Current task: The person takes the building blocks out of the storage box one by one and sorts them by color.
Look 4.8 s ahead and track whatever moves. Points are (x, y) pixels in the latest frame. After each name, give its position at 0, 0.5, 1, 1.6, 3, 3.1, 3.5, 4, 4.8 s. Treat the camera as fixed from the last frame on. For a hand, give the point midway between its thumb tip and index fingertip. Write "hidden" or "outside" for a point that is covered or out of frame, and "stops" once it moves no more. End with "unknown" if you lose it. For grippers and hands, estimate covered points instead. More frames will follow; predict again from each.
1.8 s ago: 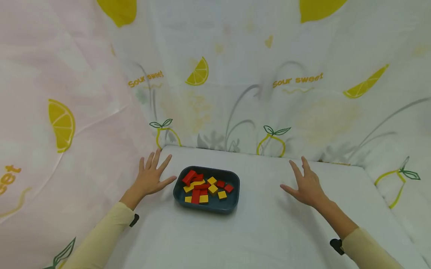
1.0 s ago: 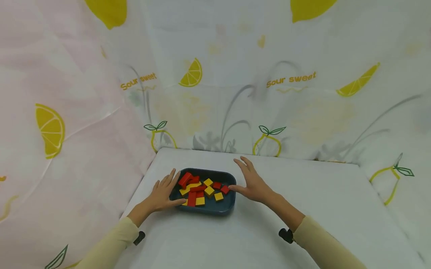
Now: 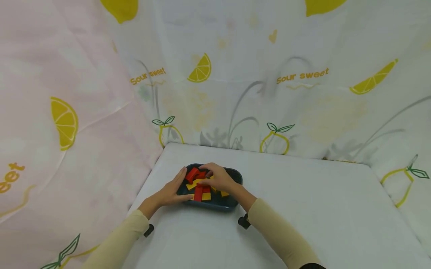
dark teal storage tray: (209, 187) (209, 187) (210, 187) (210, 188) (210, 187) (210, 188) (206, 188) (200, 189) (199, 189)
thick red block: (192, 174) (192, 174) (191, 176) (195, 178) (201, 176) (202, 174) (207, 169) (215, 163) (233, 164)
left hand: (185, 182) (186, 183) (186, 184) (185, 184) (188, 183) (188, 183) (183, 185) (177, 185) (176, 185)
right hand: (195, 175) (186, 176) (187, 177) (191, 178) (198, 177) (199, 176) (203, 172) (211, 166) (230, 167)

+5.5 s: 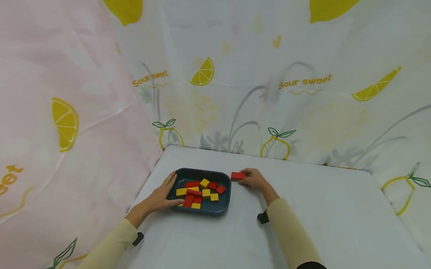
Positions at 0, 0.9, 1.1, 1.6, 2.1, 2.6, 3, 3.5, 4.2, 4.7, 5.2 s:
right hand: (235, 179) (236, 178) (237, 178) (237, 178) (237, 177) (237, 177) (237, 177) (237, 177) (242, 169) (221, 170) (196, 184)

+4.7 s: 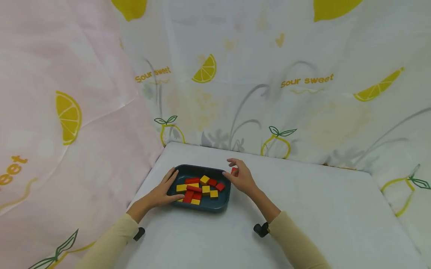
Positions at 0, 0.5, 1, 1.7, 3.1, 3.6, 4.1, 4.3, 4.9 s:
red rectangular block: (195, 189) (195, 189) (192, 189) (193, 189) (194, 190) (195, 187) (194, 186) (194, 185) (202, 180)
right hand: (221, 167) (196, 181) (190, 187) (190, 190) (190, 192) (190, 189) (189, 188) (189, 188) (197, 182)

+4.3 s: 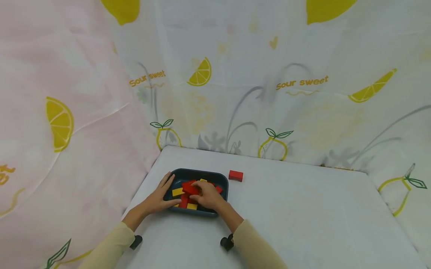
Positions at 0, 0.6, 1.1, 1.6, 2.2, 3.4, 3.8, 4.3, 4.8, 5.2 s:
red rectangular block: (191, 189) (199, 184) (220, 177) (245, 175) (252, 181) (250, 180) stops
right hand: (186, 192) (194, 186) (215, 179) (242, 177) (250, 184) (248, 182) stops

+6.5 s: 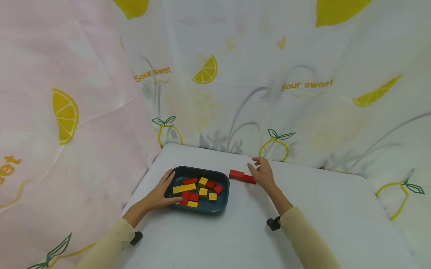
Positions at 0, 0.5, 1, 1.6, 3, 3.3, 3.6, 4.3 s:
red rectangular block: (185, 199) (185, 199) (185, 199) (184, 200) (186, 202) (186, 198) (186, 196) (195, 189)
right hand: (246, 163) (194, 187) (181, 198) (179, 201) (181, 205) (181, 201) (182, 198) (191, 191)

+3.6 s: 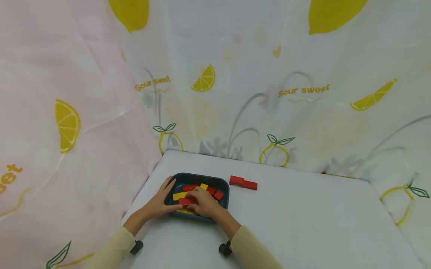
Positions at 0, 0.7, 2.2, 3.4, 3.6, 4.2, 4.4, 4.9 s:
red rectangular block: (186, 202) (195, 194) (268, 193) (267, 189) stops
right hand: (182, 204) (190, 196) (264, 194) (263, 191) stops

